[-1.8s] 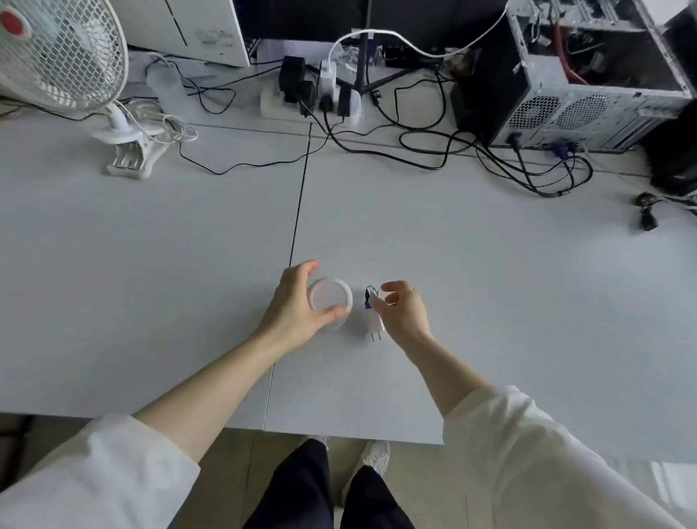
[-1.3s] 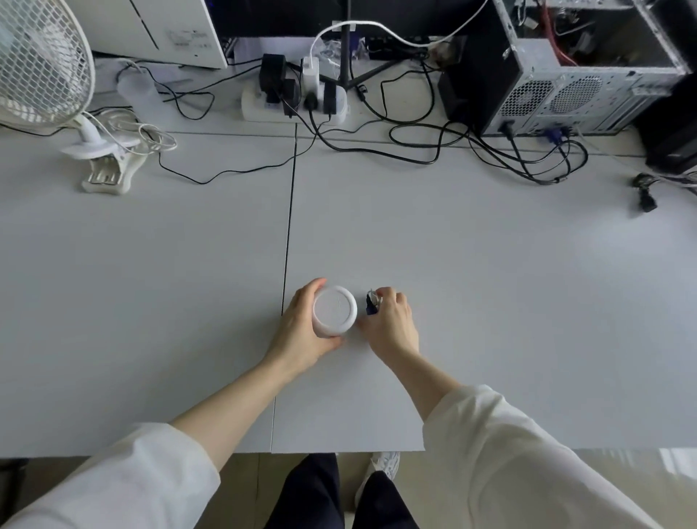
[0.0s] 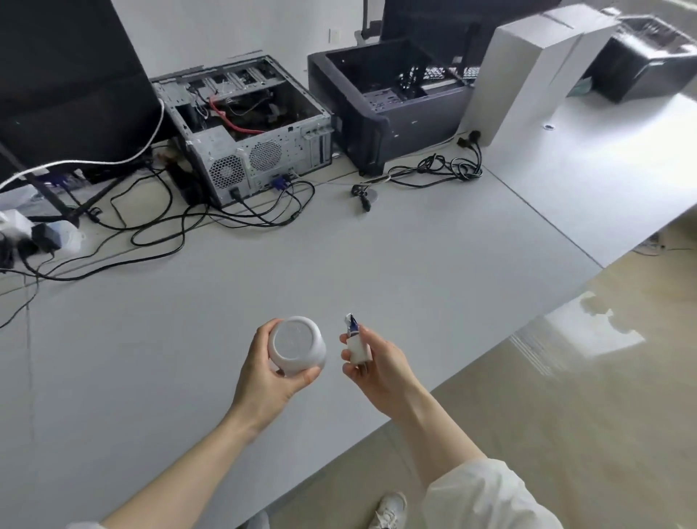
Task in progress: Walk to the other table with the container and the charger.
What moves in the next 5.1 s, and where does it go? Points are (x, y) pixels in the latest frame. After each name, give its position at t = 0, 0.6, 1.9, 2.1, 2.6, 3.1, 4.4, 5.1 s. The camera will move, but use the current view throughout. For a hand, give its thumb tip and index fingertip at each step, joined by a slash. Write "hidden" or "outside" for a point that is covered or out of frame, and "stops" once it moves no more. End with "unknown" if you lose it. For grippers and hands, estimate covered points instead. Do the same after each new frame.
white cylindrical container: (296, 346) (422, 292) (537, 205) (578, 198) (621, 173) (641, 141) outside outside
white charger with blue-plug cable: (357, 342) (465, 294) (569, 211) (606, 205) (651, 183) (663, 151) outside outside
left hand: (319, 369)/(288, 323) (439, 313)/(407, 273) (546, 225)/(522, 196) (587, 217)/(560, 189) (628, 191)/(602, 165) (646, 159)/(626, 136) outside outside
right hand: (353, 328)/(341, 331) (458, 282)/(444, 284) (562, 202)/(546, 205) (599, 197)/(583, 200) (644, 175)/(628, 178) (659, 145)/(643, 148) outside outside

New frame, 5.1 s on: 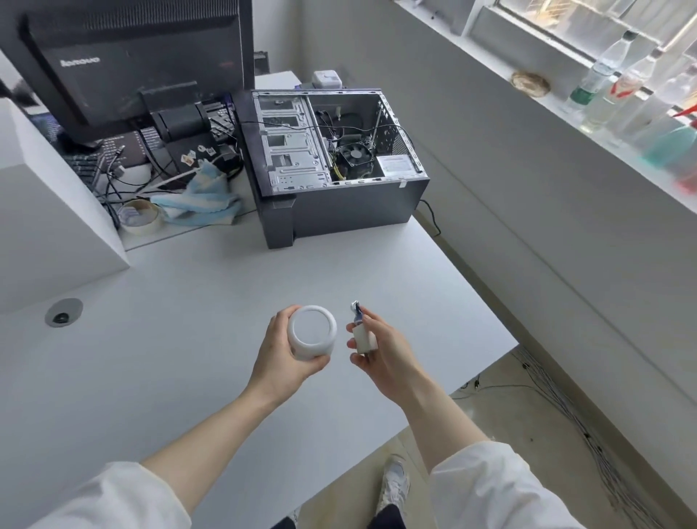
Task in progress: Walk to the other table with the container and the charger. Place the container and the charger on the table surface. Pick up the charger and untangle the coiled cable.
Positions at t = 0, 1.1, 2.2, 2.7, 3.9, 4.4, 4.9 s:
white cylindrical container: (311, 332) (408, 268) (405, 261) (427, 250) stops
white charger with blue-plug cable: (363, 333) (400, 286) (388, 289) (397, 280) (396, 245) stops
left hand: (329, 355)/(304, 309) (386, 319)/(356, 291) (387, 325)/(336, 299) (383, 331)/(346, 317) (388, 237)/(391, 239) (395, 235)/(387, 239) (396, 234)/(391, 237)
right hand: (357, 321)/(347, 312) (402, 291)/(398, 272) (388, 300)/(393, 279) (400, 286)/(403, 282) (420, 252)/(414, 262) (416, 252)/(408, 259) (415, 255)/(416, 260)

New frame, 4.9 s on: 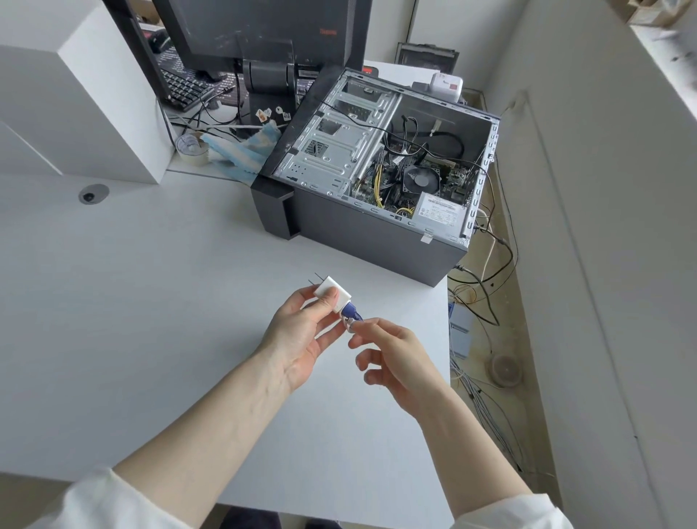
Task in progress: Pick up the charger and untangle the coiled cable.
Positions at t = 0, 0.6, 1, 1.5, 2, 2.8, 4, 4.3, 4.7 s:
white charger with blue-plug cable: (339, 300) (341, 302) (337, 298) (326, 291) (327, 290) (328, 290) (327, 285) (325, 285) (316, 286)
left hand: (337, 289)/(336, 288) (337, 292)/(333, 288) (332, 288)/(329, 287) (320, 282)/(316, 281) (321, 283)/(311, 281) (322, 279)/(317, 280) (317, 272)/(326, 279) (315, 273)/(324, 280) (307, 277)/(310, 281)
right hand: (350, 329)/(349, 334) (357, 324)/(358, 336) (355, 320)/(351, 316) (357, 317)/(349, 320) (372, 303)/(365, 307) (359, 306)/(356, 309) (354, 308)/(347, 308) (354, 321)/(354, 325) (359, 315)/(370, 321)

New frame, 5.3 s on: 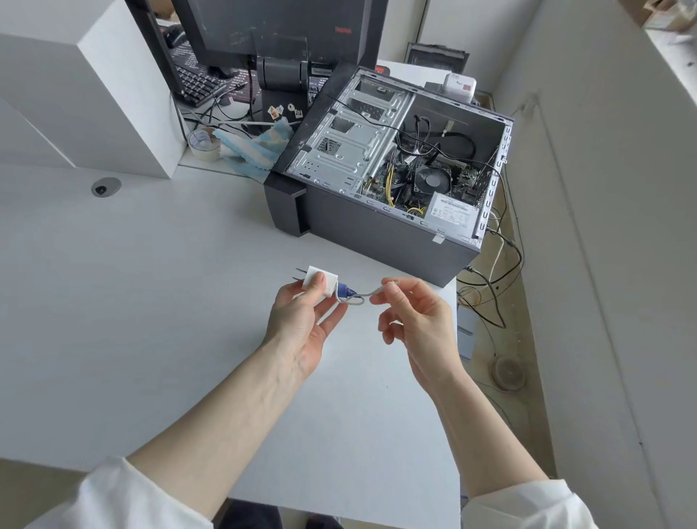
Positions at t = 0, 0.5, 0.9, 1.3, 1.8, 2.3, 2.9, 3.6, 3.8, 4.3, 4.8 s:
white charger with blue-plug cable: (332, 286) (339, 284) (339, 285) (335, 281) (338, 281) (333, 282) (334, 286) (334, 273) (332, 272) (324, 254) (331, 249)
left hand: (323, 275)/(320, 278) (331, 272)/(332, 277) (328, 273)/(333, 278) (326, 268)/(332, 274) (329, 268)/(332, 272) (322, 271)/(323, 275) (326, 273)/(327, 276) (325, 258)/(327, 264) (323, 258)/(328, 263) (312, 242)/(322, 246) (328, 235)/(328, 235)
right hand: (388, 285)/(379, 289) (374, 290)/(374, 293) (371, 297)/(365, 291) (371, 320)/(356, 291) (363, 304)/(365, 288) (369, 308)/(360, 300) (390, 276)/(384, 270) (398, 299)/(390, 306) (388, 311)/(382, 315) (373, 343)/(368, 348) (398, 369)/(385, 376)

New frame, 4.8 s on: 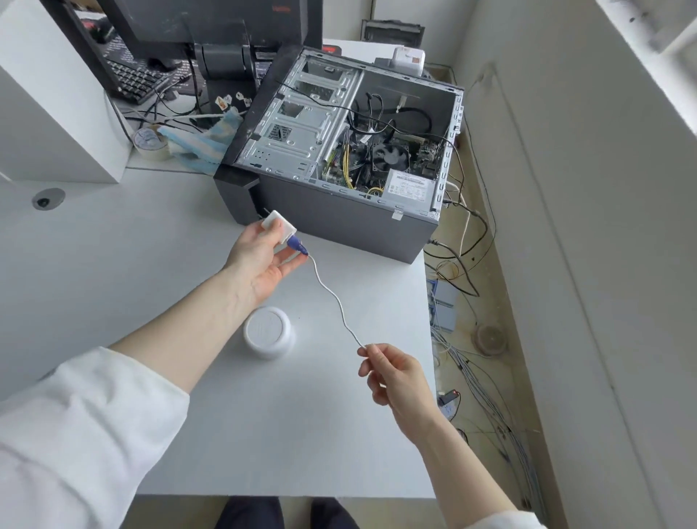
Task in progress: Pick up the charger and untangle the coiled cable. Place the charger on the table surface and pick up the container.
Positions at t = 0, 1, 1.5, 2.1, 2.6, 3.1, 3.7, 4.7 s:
white cylindrical container: (268, 332) (268, 332) (268, 332) (268, 332) (268, 332) (264, 333) (266, 331) (278, 310)
white charger with blue-plug cable: (291, 238) (350, 292) stops
left hand: (284, 223)/(285, 223) (350, 278)/(347, 278) (350, 278)/(340, 280) (347, 261)/(329, 258) (235, 297)/(234, 296) (240, 308)/(254, 321) (250, 305)/(267, 312) (273, 309)/(259, 287)
right hand: (368, 348)/(357, 357) (366, 414)/(361, 420) (364, 413)/(362, 417) (356, 397)/(366, 397) (320, 341)/(319, 347) (285, 304)/(291, 325) (278, 305)/(275, 320) (286, 290)/(276, 303)

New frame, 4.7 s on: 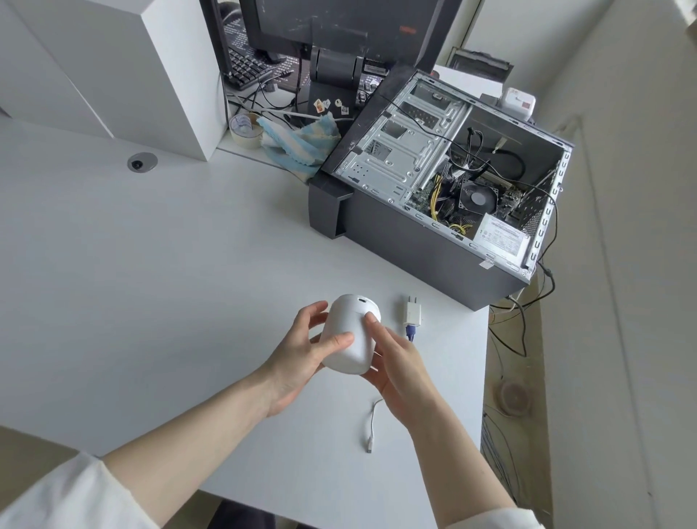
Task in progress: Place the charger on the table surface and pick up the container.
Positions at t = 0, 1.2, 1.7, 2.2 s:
white cylindrical container: (351, 334) (348, 332) (349, 322) (353, 319)
left hand: (353, 334)/(333, 303) (337, 312)/(338, 308) stops
right hand: (365, 316)/(347, 325) (369, 326)/(356, 307) (361, 324)/(364, 303) (366, 324)/(369, 302)

